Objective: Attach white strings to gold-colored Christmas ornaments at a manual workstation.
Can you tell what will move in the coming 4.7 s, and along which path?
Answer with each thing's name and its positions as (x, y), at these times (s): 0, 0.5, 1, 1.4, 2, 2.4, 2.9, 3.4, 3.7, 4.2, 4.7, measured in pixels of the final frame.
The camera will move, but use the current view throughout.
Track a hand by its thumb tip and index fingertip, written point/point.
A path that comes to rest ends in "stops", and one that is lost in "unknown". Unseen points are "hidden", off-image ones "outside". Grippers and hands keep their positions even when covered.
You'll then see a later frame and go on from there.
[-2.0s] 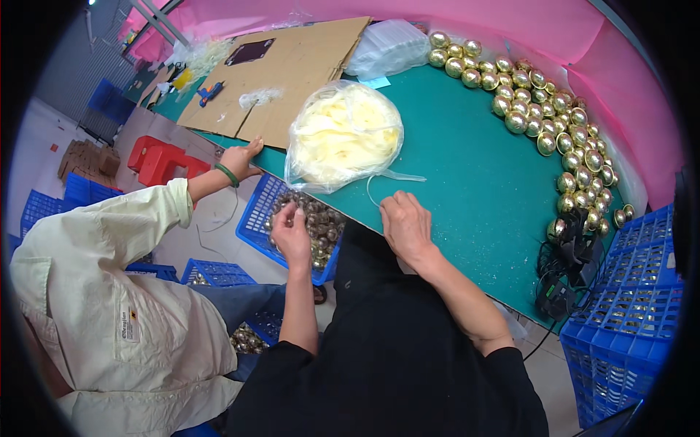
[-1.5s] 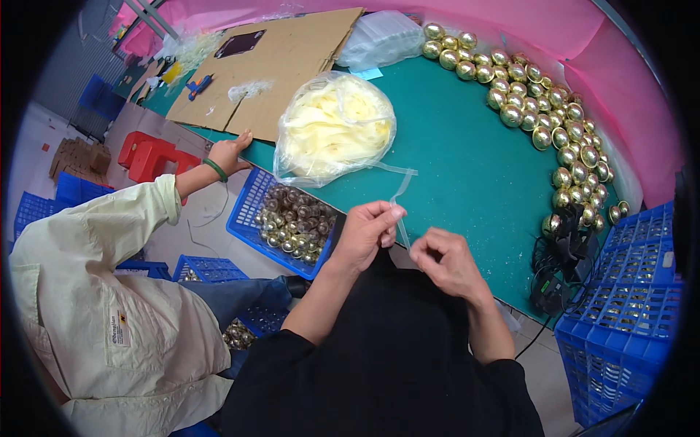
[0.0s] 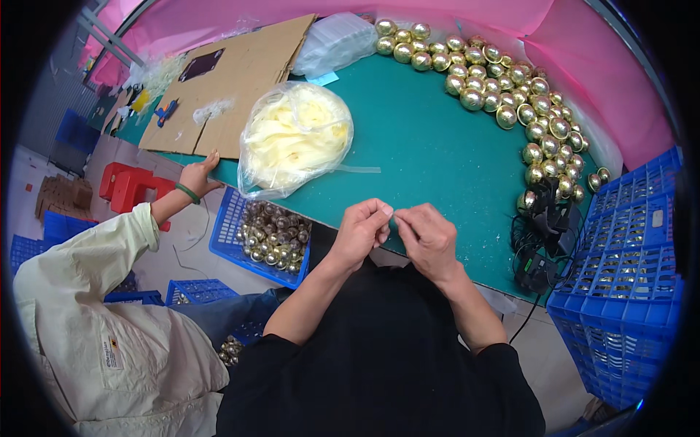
gold ball ornament: (471, 99) (471, 99) (474, 125) (414, 195) (412, 197) (414, 201) (413, 196) (409, 205) (411, 207) (409, 207) (415, 200)
sheer white ribbon string: (394, 215) (437, 237) (445, 234) (417, 233) (414, 232) (413, 232) (439, 203) (418, 189) (419, 189) (414, 187) (412, 182)
left hand: (399, 205)/(399, 217) (464, 119)/(460, 100) (476, 135)/(481, 118) (427, 210)/(422, 181) (427, 210)/(424, 181) (421, 191)/(424, 186) (408, 163)/(413, 166) (422, 180)/(426, 181) (423, 187)/(428, 172) (423, 186)/(425, 173) (420, 183)/(422, 164)
right hand: (409, 217)/(410, 211) (470, 187)/(468, 188) (486, 188)/(483, 190) (443, 195)/(442, 194) (436, 193)/(433, 187) (433, 194)/(430, 185) (462, 215)/(450, 201) (426, 198)/(416, 200) (422, 196)/(416, 203) (419, 198)/(415, 208) (441, 187)/(440, 184)

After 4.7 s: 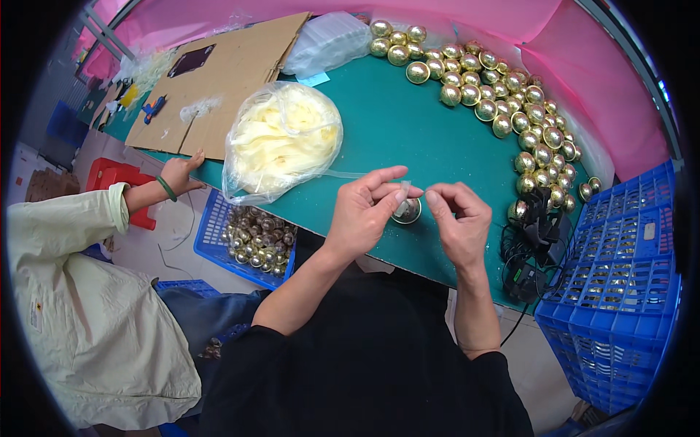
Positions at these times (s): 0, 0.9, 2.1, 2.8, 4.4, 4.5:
gold ball ornament: (406, 209) hidden (392, 236) (402, 228) (398, 220) (399, 221)
sheer white ribbon string: (404, 190) (420, 186) (412, 212) (408, 205) stops
left hand: (413, 192)/(414, 171) (415, 183)/(418, 177) (420, 214)/(420, 213) (416, 206)/(415, 204) stops
right hand: (434, 196)/(432, 193) (450, 191)/(440, 193) (428, 207)/(428, 203) (423, 209)/(420, 207) stops

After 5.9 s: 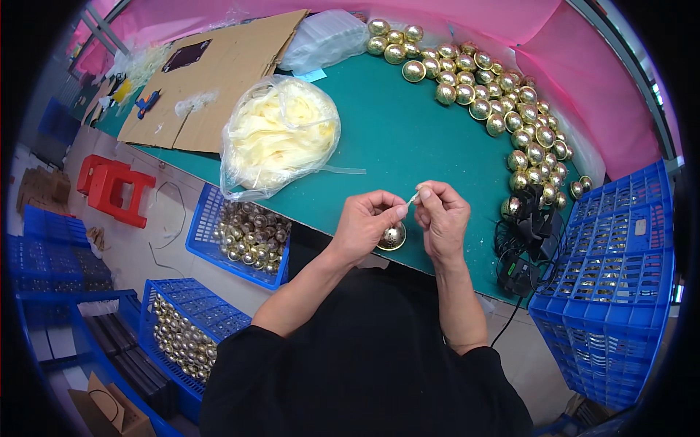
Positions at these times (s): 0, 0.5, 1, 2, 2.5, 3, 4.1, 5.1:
gold ball ornament: (389, 235) (366, 242) (263, 231) hidden hidden hidden hidden hidden
gold ball ornament: (413, 71) (413, 71) (413, 71) (413, 71) (413, 71) (413, 71) (413, 69) (407, 198)
sheer white ribbon string: (412, 200) (381, 212) (251, 214) hidden hidden hidden hidden hidden
sheer white ribbon string: (345, 170) (345, 170) (330, 170) (368, 209) (382, 233) (381, 210) (415, 241) (402, 258)
left hand: (413, 209)/(414, 208) (387, 212)/(389, 213) (259, 219)/(260, 215) (381, 215)/(381, 220) (380, 211)/(381, 209) (386, 202)/(387, 211) (425, 85)/(424, 63) (422, 212)/(416, 184)
right hand: (431, 188)/(427, 184) (396, 202)/(395, 203) (345, 168)/(346, 158) (398, 229)/(397, 213) (391, 207)/(389, 208) (395, 209)/(394, 210) (444, 186)/(445, 186) (431, 198)/(430, 197)

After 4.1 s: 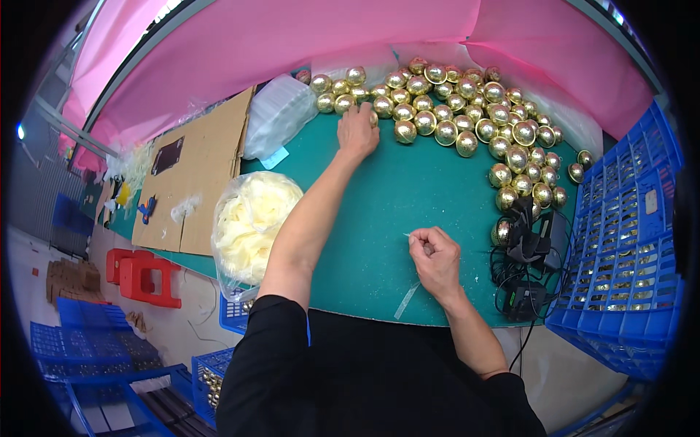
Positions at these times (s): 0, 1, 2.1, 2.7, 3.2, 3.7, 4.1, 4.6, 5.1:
gold ball ornament: (369, 118) (386, 265) (384, 280) (369, 287) (366, 295) (366, 289) (367, 290) (362, 300) (387, 277)
sheer white ribbon string: (408, 298) (398, 318) (396, 319) (397, 302) (372, 275) (363, 272) (360, 275) (367, 281) (388, 282)
left hand: (387, 128)/(378, 106) (408, 269)/(395, 246) (387, 259)/(389, 260) (370, 252)/(376, 254) (371, 266)/(380, 260) (375, 269)/(377, 258) (376, 271)/(373, 250) (382, 276)/(381, 253) (392, 270)/(396, 262)
right hand: (423, 239)/(424, 239) (413, 256)/(412, 254) (402, 269)/(402, 261) (407, 291)/(395, 281) (382, 273)/(380, 280) (379, 282)/(377, 286) (402, 267)/(402, 257) (384, 268)/(387, 266) (415, 273)/(401, 273)

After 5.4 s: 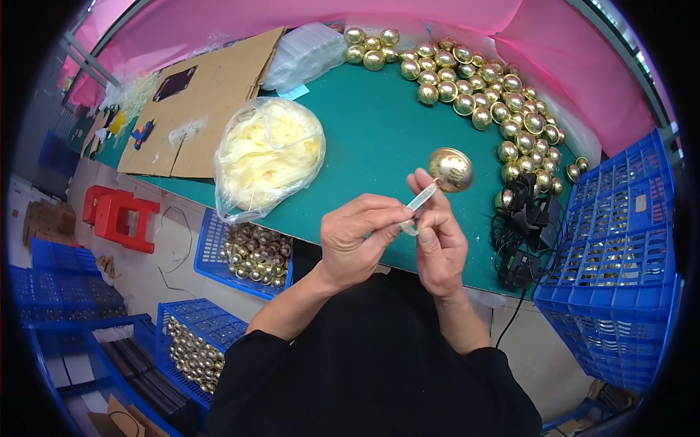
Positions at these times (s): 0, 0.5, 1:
gold ball ornament: (451, 169) (472, 243) (380, 252)
sheer white ribbon string: (419, 201) (413, 221) (393, 222)
left hand: (413, 222)/(418, 211) (407, 221)/(410, 212) (400, 219)/(403, 221)
right hand: (430, 229)/(425, 229) (414, 226)/(420, 217) (408, 214)/(410, 210)

